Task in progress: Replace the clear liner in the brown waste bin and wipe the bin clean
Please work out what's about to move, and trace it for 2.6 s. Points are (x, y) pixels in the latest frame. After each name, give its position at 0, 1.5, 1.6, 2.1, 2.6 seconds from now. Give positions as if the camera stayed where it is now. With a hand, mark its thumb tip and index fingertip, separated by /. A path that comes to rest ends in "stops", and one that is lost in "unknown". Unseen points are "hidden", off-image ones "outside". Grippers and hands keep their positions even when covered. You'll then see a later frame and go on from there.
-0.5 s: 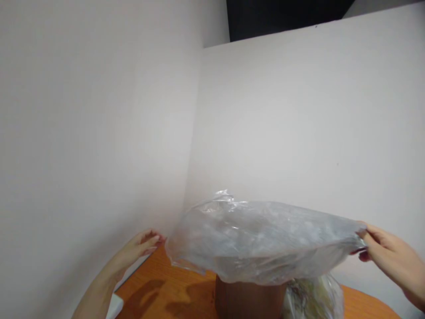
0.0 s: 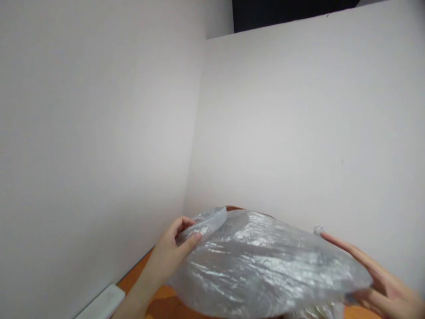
empty clear plastic liner: (262, 264) (252, 299) (249, 297) (239, 286) (240, 276)
left hand: (197, 234)/(193, 230) (151, 244)/(145, 246) (163, 232)/(161, 233) (286, 271)/(271, 215) (271, 256)/(265, 268)
right hand: (346, 266)/(327, 240) (325, 286)/(312, 264) (311, 273)/(297, 259) (265, 237)/(247, 230) (269, 215)/(254, 213)

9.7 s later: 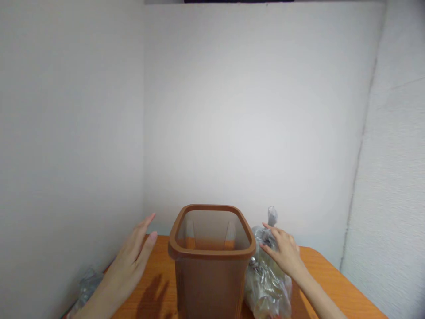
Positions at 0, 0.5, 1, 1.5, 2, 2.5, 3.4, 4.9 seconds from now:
clear bag filled with trash: (268, 276) (270, 268) (277, 195) (214, 201) (212, 231) (209, 236) (212, 234) (208, 235)
left hand: (154, 235)/(154, 217) (183, 251)/(183, 232) (184, 250)/(178, 249) (182, 252)/(176, 251) (196, 210)/(197, 201) (203, 208)/(202, 207) (193, 220)/(195, 214) (179, 209)/(177, 200)
right hand: (265, 242)/(266, 227) (273, 232)/(273, 234) (275, 155)/(276, 155) (225, 154)/(228, 156) (214, 197)/(214, 196) (221, 201)/(221, 200) (230, 205)/(231, 208) (249, 202)/(245, 192)

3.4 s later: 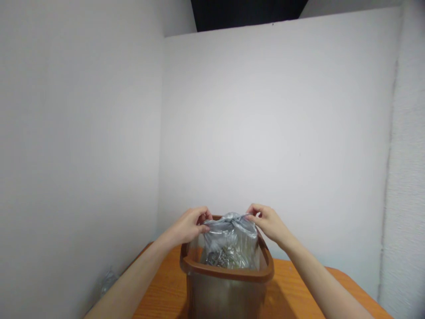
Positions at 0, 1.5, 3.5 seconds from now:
left hand: (209, 232)/(211, 226) (195, 220)/(193, 211) (187, 199)/(190, 206)
right hand: (246, 218)/(246, 221) (266, 215)/(261, 204) (279, 225)/(277, 226)

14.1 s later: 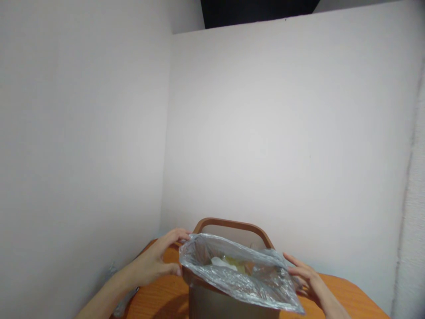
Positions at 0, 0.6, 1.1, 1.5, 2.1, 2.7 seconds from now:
clear bag filled with trash: (236, 270) (236, 268) (236, 259) stops
left hand: (182, 276)/(194, 242) (190, 233)/(187, 240) (183, 232)/(184, 229) (184, 230)/(199, 226) (211, 210)/(213, 219) (219, 189)/(218, 203)

